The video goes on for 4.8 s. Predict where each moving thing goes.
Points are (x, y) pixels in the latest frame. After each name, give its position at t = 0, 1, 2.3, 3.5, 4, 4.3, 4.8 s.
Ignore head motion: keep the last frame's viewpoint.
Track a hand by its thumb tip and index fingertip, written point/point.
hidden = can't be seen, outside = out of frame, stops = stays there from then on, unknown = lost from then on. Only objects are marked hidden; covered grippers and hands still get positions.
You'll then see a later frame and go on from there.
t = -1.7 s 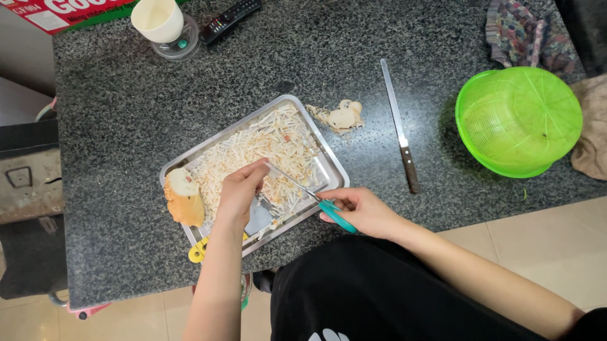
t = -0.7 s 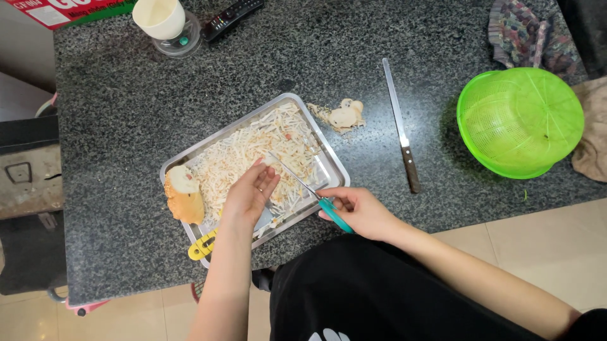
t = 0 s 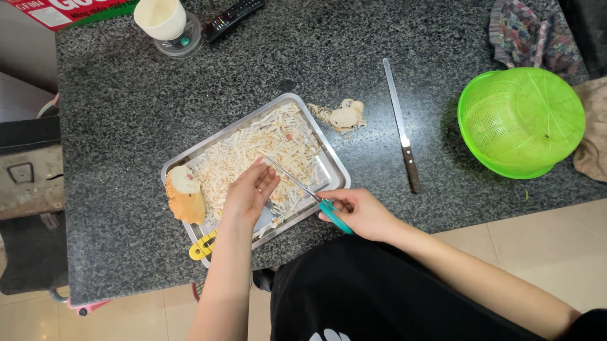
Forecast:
right hand: (322, 218)/(319, 195) (320, 219)/(317, 196) (322, 220)/(317, 198) (331, 220)/(320, 199) stops

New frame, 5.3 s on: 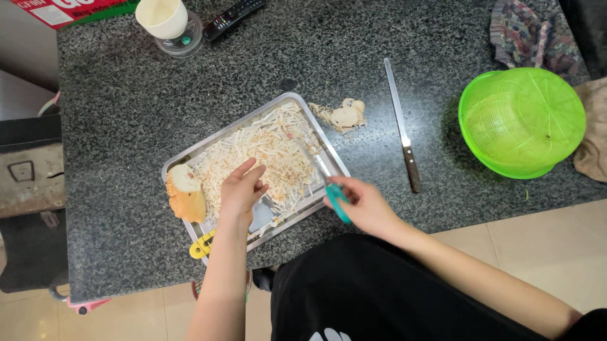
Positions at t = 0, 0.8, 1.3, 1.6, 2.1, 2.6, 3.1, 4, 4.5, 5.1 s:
teal-handled scissors: (325, 180) (381, 141) (387, 140) (390, 139) (388, 140) (389, 139) (335, 178) (318, 184) (317, 180) (318, 184)
large white bread slice: (345, 117) (345, 117) (345, 117) (347, 121) (341, 118) (310, 138) (262, 154) (264, 151) (269, 151) (273, 153)
left hand: (263, 168)/(252, 163) (329, 146)/(326, 154) (344, 129)/(338, 111) (343, 134)/(337, 113) (337, 126)/(332, 115) (304, 138)/(296, 139) (257, 153)/(264, 155) (262, 147)/(267, 153) (262, 151)/(270, 154) (273, 153)/(272, 156)
right hand: (329, 202)/(329, 178) (383, 163)/(395, 147) (386, 164)/(399, 148) (387, 163)/(401, 147) (388, 163)/(398, 147) (384, 164)/(404, 142) (335, 202)/(337, 173) (335, 186)/(319, 191) (328, 194)/(323, 195) (324, 204)/(320, 187)

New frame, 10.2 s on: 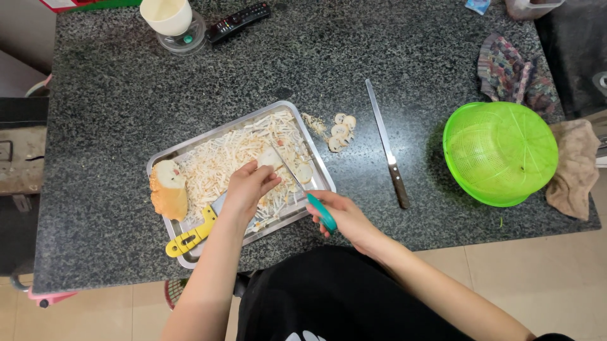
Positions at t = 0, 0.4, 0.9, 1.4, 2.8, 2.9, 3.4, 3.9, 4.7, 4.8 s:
right hand: (308, 205)/(306, 196) (307, 211)/(307, 194) (304, 209)/(305, 195) (306, 208)/(307, 195) (305, 213)/(304, 197) (305, 212)/(303, 197) (304, 215)/(304, 196) stops

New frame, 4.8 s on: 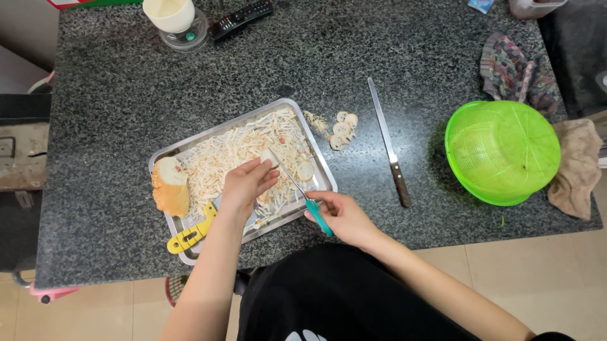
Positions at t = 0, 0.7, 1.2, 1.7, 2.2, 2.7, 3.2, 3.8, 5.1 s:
teal-handled scissors: (304, 195) (304, 192) (302, 195) (302, 196) (302, 195) (301, 196) (302, 197) (305, 197) (340, 173)
left hand: (268, 162)/(259, 162) (266, 158)/(269, 165) (269, 161)/(269, 163) (269, 162)/(267, 163) (270, 163)/(267, 162) (268, 163)/(266, 162) (267, 163)/(266, 163) (265, 164)/(267, 168) (304, 174)/(301, 163)
right hand: (309, 216)/(309, 196) (308, 212)/(307, 193) (305, 215)/(305, 194) (305, 217)/(305, 194) (305, 215)/(304, 194) (307, 217)/(305, 196) (309, 219)/(306, 196) (312, 217)/(309, 196) (335, 185)/(340, 179)

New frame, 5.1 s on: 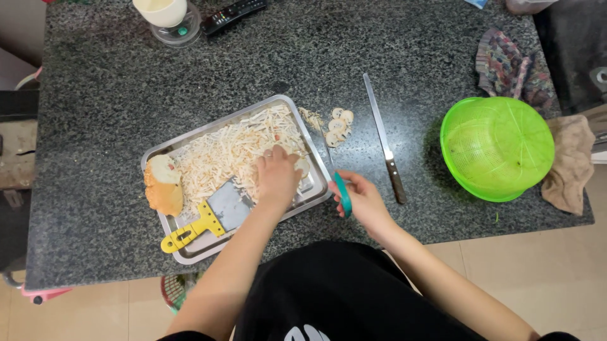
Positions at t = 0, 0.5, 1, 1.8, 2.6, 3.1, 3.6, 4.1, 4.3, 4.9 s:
teal-handled scissors: (335, 170) (331, 170) (303, 187) (300, 191) stops
small round bread slice: (302, 167) (296, 170) (244, 155) (259, 154) (261, 154) (262, 153) (263, 152) stops
left hand: (299, 171)/(296, 159) (304, 175)/(298, 170) (246, 152)/(246, 154) (262, 157)/(256, 151) (264, 157)/(255, 152) (264, 155)/(253, 154) (260, 160)/(253, 152) stops
right hand: (330, 182)/(335, 176) (329, 184)/(333, 178) (303, 206)/(304, 187) stops

